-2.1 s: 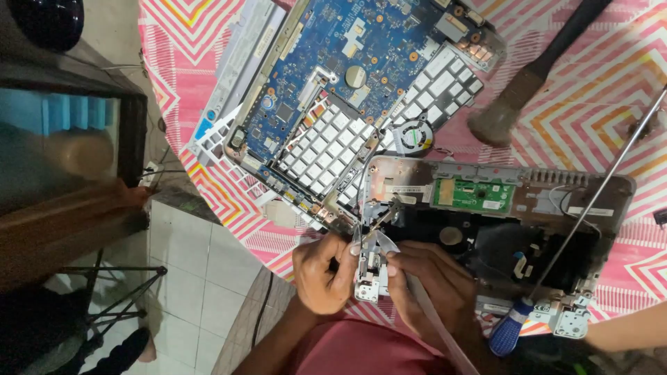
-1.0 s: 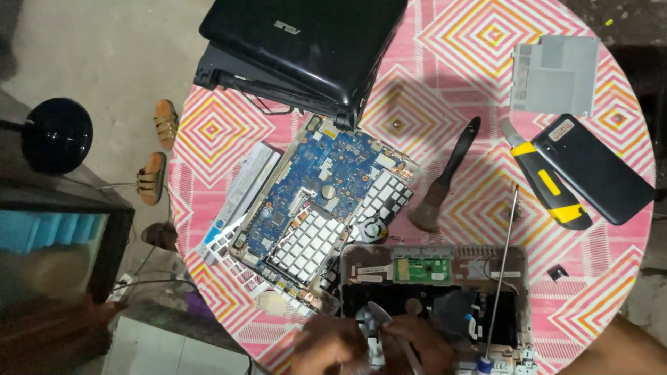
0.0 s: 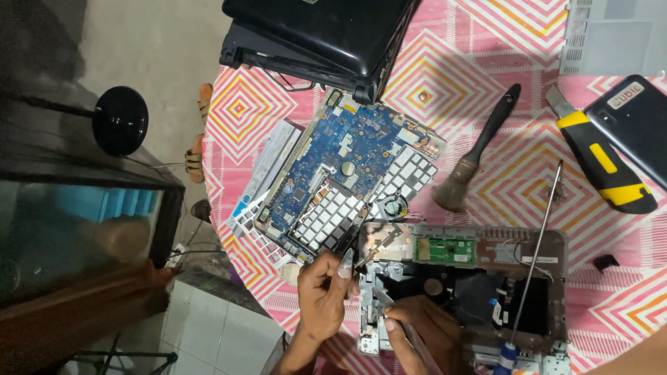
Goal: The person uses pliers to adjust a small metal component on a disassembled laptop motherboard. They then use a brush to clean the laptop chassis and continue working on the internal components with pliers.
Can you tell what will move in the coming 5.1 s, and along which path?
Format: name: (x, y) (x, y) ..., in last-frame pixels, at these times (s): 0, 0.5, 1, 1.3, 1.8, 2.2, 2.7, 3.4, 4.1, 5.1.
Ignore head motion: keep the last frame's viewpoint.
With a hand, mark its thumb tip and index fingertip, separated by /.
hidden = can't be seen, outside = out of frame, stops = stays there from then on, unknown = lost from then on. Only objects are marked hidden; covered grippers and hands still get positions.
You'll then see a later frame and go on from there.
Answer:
silver metal table knife: (414, 340) (421, 337) outside outside (391, 326) (405, 315) (448, 317) (495, 372) (474, 354) (435, 338)
small metal hinge bracket: (375, 248) (395, 288) (402, 295) (398, 311) (356, 268) (363, 263) (387, 257) (421, 319) (402, 284) (393, 282)
left hand: (343, 268)/(350, 283) (364, 291)/(361, 306) (371, 299)/(358, 312) (370, 313)/(356, 322) (324, 279)/(325, 289) (335, 276)/(335, 285) (360, 268)/(362, 275) (397, 320)/(381, 325) (377, 305)/(367, 308) (368, 297)/(372, 292)
right hand: (391, 316)/(385, 319) (402, 331)/(392, 311) (386, 328)/(393, 303) (382, 369)/(396, 323) outside/(637, 364) outside outside (458, 330)/(436, 334) (438, 319)/(438, 309) (410, 311)/(407, 302)

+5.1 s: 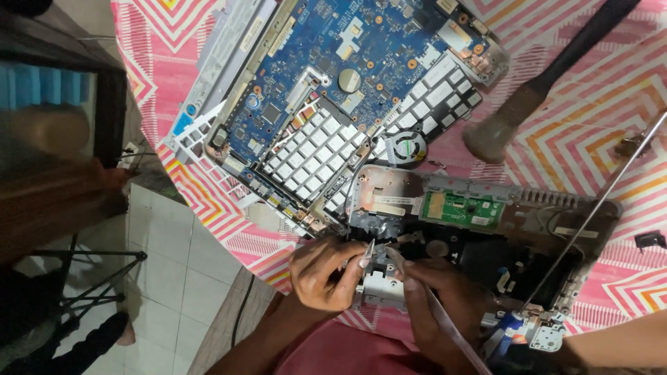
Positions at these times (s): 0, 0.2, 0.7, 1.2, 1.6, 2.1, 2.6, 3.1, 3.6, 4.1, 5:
right hand: (412, 280)/(407, 264) (410, 279)/(407, 269) (407, 282)/(405, 267) (406, 277)/(404, 259) (408, 270)/(404, 261) (419, 273)/(418, 255) (422, 277)/(417, 256) (411, 269)/(407, 254) (409, 269)/(403, 258) (419, 267)/(413, 250) (408, 266)/(407, 252)

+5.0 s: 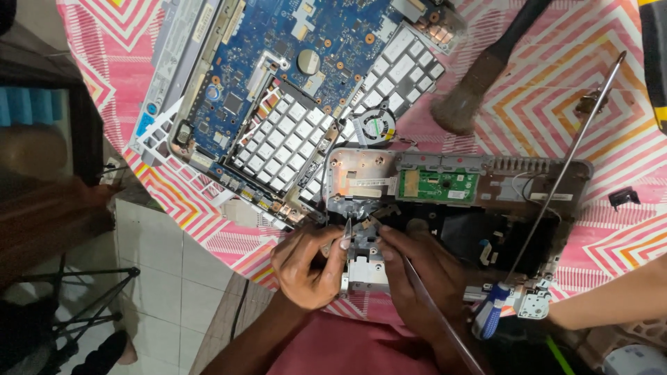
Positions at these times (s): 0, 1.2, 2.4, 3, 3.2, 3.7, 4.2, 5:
silver metal table knife: (425, 296) (429, 303) (431, 307) (438, 305) (437, 304) (436, 296) (442, 295) (447, 296)
right hand: (386, 248)/(384, 234) (396, 263)/(396, 242) (399, 264)/(394, 251) (408, 264)/(401, 255) (407, 264)/(401, 255) (406, 256)/(404, 245) (412, 249)/(405, 238) (404, 251)/(406, 235)

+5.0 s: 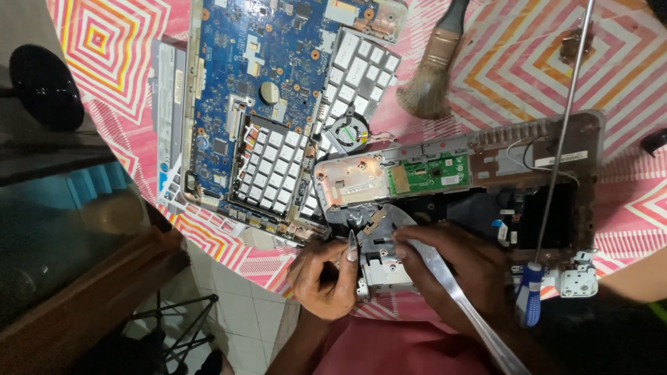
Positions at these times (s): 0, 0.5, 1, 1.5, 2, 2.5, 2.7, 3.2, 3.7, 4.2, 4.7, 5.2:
silver metal table knife: (450, 288) (451, 290) (443, 293) (443, 293) (447, 299) (457, 321) (453, 326) (436, 278) (421, 258) (423, 250) (426, 251) (440, 301)
small metal hinge bracket: (371, 224) (372, 224) (368, 230) (368, 228) (370, 227) (367, 226) (366, 229) (362, 246) (358, 247) (358, 243) (358, 240) (362, 236)
left hand: (350, 251)/(347, 246) (352, 255)/(350, 238) (363, 250)/(355, 244) (361, 250)/(353, 246) (361, 250)/(353, 247) (359, 251)/(354, 246) (359, 253)/(354, 247) (352, 265)/(354, 254) (354, 264)/(354, 253) (351, 264)/(352, 251) (353, 257)/(352, 247) (357, 256)/(350, 249)
right hand: (398, 249)/(398, 232) (398, 249)/(398, 232) (393, 254)/(397, 228) (394, 249)/(399, 227) (397, 249)/(401, 232) (399, 257)/(399, 241) (397, 260)/(398, 248) (397, 253)/(397, 233) (394, 243)/(394, 231) (395, 241)/(390, 220) (400, 244)/(395, 229) (388, 261)/(391, 247)

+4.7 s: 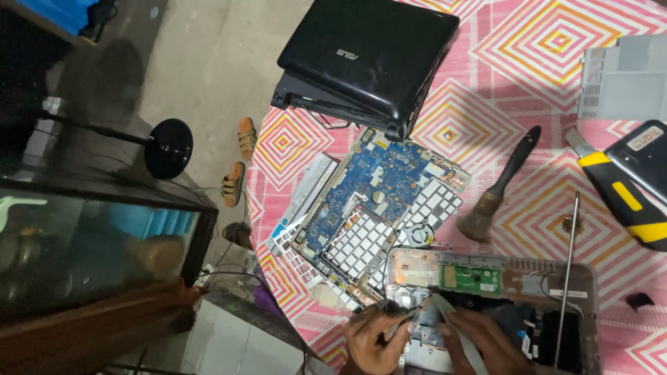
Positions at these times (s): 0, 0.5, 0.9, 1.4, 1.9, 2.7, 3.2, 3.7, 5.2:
silver metal table knife: (464, 341) outside (481, 372) (475, 342) (463, 340) (469, 358) (465, 357) (460, 339) (472, 361)
left hand: (409, 322)/(407, 316) (409, 326)/(402, 321) (408, 327)/(402, 323) (404, 316)/(397, 315) (404, 315)/(398, 314) (407, 318)/(402, 316) (405, 319)/(400, 314) (400, 312)/(402, 314) (405, 318)/(401, 316)
right hand: (444, 328)/(440, 317) (437, 332)/(440, 323) (446, 328)/(447, 318) (455, 325)/(454, 311) (441, 323)/(442, 317) (436, 322)/(441, 312) stops

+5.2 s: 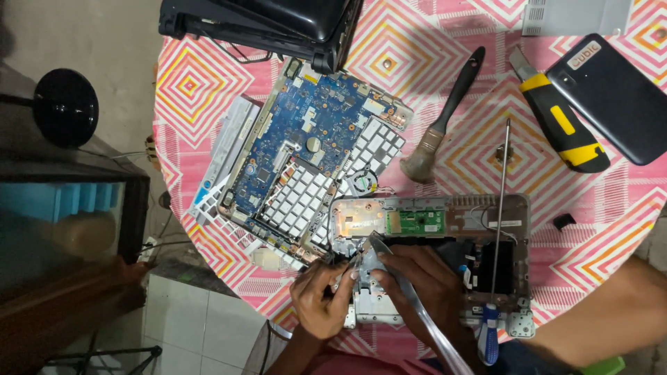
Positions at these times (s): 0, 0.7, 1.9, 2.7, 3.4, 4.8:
silver metal table knife: (417, 305) (453, 332) (431, 344) (295, 171) stops
small metal hinge bracket: (357, 255) (326, 263) (305, 257) (281, 260) (289, 261) (286, 264)
black-handled paintbrush: (442, 121) (442, 121) (442, 121) (434, 124) (429, 169) (406, 179)
left hand: (351, 271)/(347, 269) (321, 296)/(322, 286) (306, 274)/(306, 274) (256, 274)/(257, 269) (263, 271)/(266, 268) (255, 273)/(257, 277)
right hand: (376, 273)/(381, 260) (412, 290)/(405, 274) (404, 320)/(405, 308) (356, 190)/(368, 185) (387, 257)/(406, 226) (406, 240)/(403, 247)

